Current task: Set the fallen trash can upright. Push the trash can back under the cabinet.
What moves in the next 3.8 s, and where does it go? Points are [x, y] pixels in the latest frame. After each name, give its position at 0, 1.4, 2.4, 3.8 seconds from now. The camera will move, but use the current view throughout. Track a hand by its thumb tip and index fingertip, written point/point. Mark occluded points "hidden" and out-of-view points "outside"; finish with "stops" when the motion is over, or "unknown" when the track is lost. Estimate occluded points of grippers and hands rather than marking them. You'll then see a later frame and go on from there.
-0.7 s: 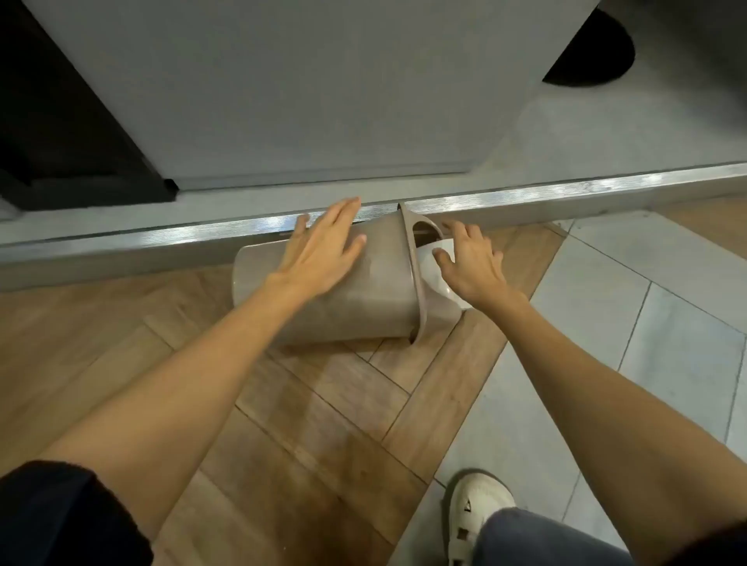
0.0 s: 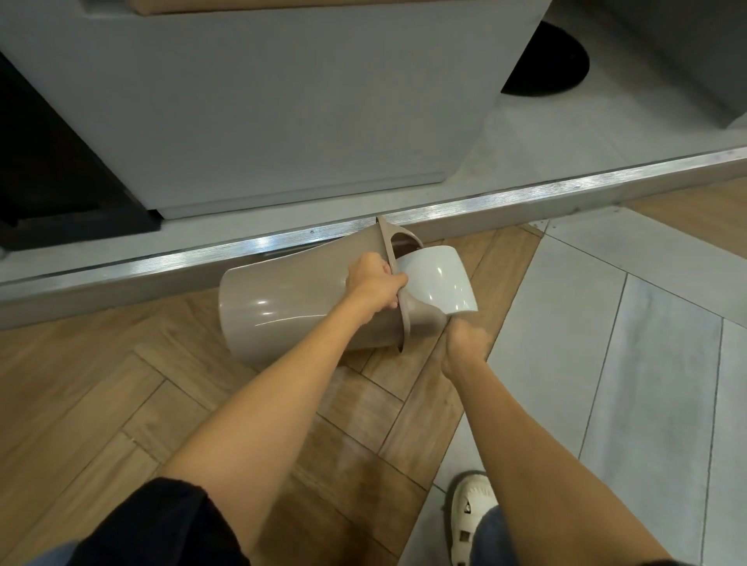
beige trash can with white swing lid: [344, 294] [315, 298] [337, 339] [314, 244]
left hand: [401, 280]/[393, 282] [244, 314]/[211, 288] [213, 291]/[247, 291] [227, 194]/[257, 206]
right hand: [453, 326]/[462, 331] [412, 258]/[392, 256] [429, 242]/[395, 263] [372, 157]/[364, 193]

